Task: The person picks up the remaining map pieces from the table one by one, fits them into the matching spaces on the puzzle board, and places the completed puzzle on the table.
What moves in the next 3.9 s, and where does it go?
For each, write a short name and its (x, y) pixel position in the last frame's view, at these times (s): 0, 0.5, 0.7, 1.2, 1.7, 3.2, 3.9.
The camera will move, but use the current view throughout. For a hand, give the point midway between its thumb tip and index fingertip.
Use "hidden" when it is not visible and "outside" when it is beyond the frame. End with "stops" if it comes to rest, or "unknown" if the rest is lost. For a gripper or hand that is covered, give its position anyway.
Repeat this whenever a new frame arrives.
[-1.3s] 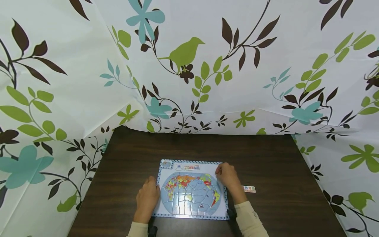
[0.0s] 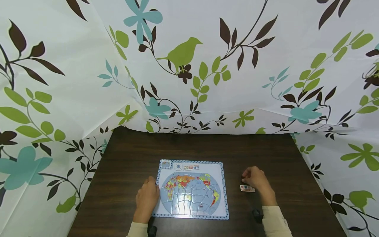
small rectangular puzzle piece with colorful lettering: (247, 188) (247, 188) (248, 189) (247, 189) (248, 188) (235, 174) (222, 168)
right hand: (244, 182) (251, 187) (252, 189) (252, 192) (253, 190) (241, 175) (227, 168)

